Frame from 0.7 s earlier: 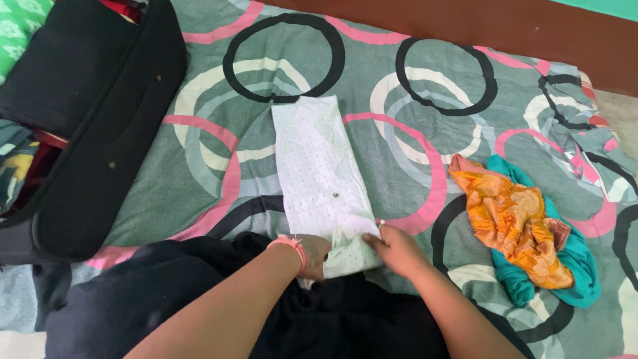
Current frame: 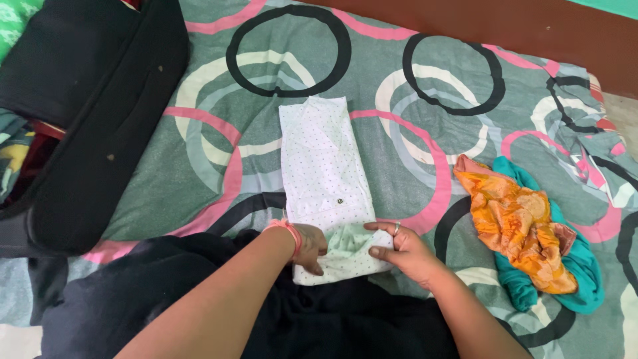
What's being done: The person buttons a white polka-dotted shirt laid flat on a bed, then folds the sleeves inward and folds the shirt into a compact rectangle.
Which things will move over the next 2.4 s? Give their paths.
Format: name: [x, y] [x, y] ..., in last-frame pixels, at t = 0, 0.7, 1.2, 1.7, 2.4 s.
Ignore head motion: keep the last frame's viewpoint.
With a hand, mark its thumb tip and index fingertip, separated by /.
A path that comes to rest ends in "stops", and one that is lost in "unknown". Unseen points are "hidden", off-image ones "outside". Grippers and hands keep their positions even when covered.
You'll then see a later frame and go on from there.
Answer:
white polka-dotted shirt: [327, 191] [325, 183] [325, 183] [334, 209] [338, 204]
left hand: [320, 272]/[315, 254] [349, 276]/[352, 245] [316, 270]/[330, 237] [327, 247]/[329, 238] [308, 202]/[305, 186]
right hand: [372, 252]/[364, 229] [365, 234]/[369, 226] [379, 262]/[354, 229] [384, 263]/[374, 252] [375, 238]/[371, 229]

